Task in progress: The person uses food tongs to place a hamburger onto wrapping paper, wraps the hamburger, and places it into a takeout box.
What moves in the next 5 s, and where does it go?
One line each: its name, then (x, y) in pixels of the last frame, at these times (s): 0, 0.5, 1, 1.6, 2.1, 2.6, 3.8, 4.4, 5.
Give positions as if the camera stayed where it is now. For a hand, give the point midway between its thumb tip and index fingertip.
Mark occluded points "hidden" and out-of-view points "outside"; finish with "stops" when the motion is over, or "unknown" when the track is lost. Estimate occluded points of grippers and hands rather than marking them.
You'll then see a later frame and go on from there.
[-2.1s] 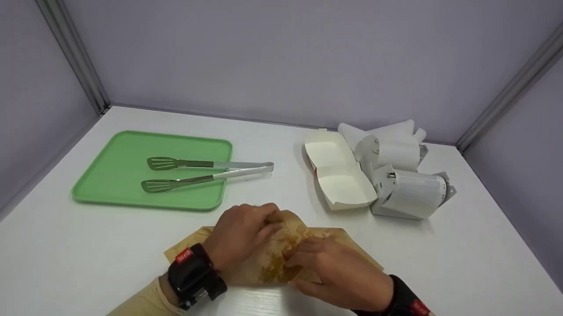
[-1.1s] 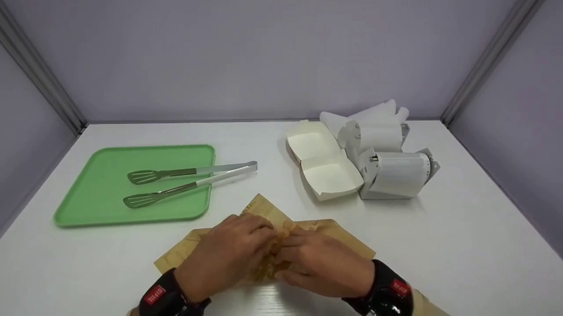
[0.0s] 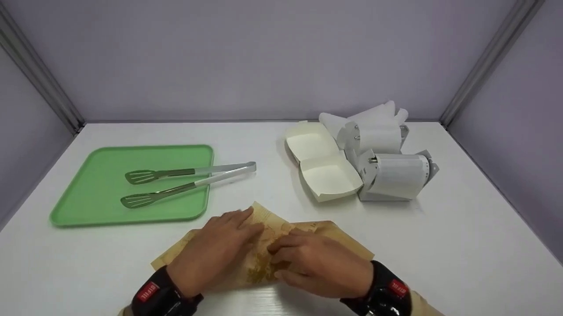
left hand: (257, 232) (276, 249) (281, 248) stops
right hand: (277, 269) (284, 264) (283, 262) (310, 232) (329, 230) (336, 233) (324, 229) (312, 222) (283, 222)

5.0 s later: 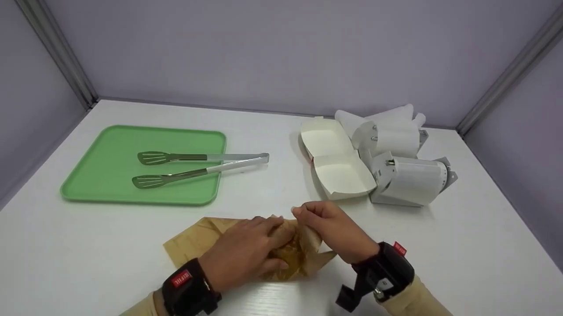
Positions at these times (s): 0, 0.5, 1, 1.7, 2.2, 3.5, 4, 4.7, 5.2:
hamburger in brown wrapping paper: (278, 249) (276, 250) (273, 249) (269, 249) (269, 251) (266, 253) (259, 252) (255, 246) (257, 237)
left hand: (293, 246) (294, 247) (291, 249) (285, 235) (284, 239) (278, 235) (256, 225) (212, 223) (206, 228)
right hand: (296, 217) (286, 224) (289, 238) (282, 251) (271, 257) (288, 241) (279, 239) (283, 235) (291, 227)

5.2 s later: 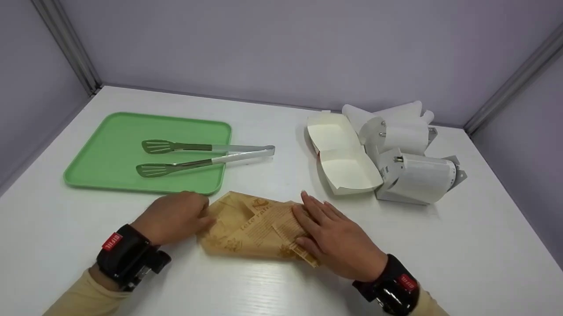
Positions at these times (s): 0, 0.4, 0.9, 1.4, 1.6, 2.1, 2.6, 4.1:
hamburger in brown wrapping paper: (262, 229) (262, 228) (264, 227) (265, 225) (266, 225) (267, 227) (270, 230) (288, 226)
left hand: (211, 219) (209, 213) (214, 209) (224, 207) (231, 208) (240, 205) (256, 202) (297, 218)
right hand: (296, 221) (297, 219) (297, 220) (294, 219) (291, 220) (285, 220) (281, 222) (279, 242)

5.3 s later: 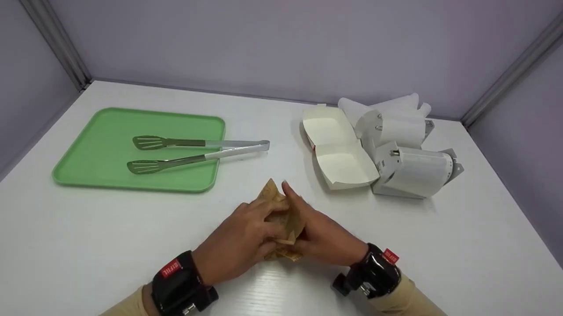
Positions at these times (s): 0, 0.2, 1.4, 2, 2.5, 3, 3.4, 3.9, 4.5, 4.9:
left hand: (289, 244) (289, 247) (287, 223) (285, 221) (286, 223) (289, 227) (291, 230) (292, 232) stops
right hand: (282, 210) (281, 212) (285, 202) (286, 208) (287, 210) (289, 211) (293, 211) (294, 212) (308, 197) (334, 179)

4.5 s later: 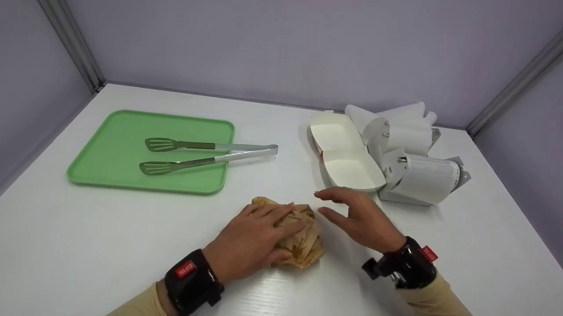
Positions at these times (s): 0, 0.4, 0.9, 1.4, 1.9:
right hand: (316, 201) (342, 184) (358, 173) (392, 159) (413, 150)

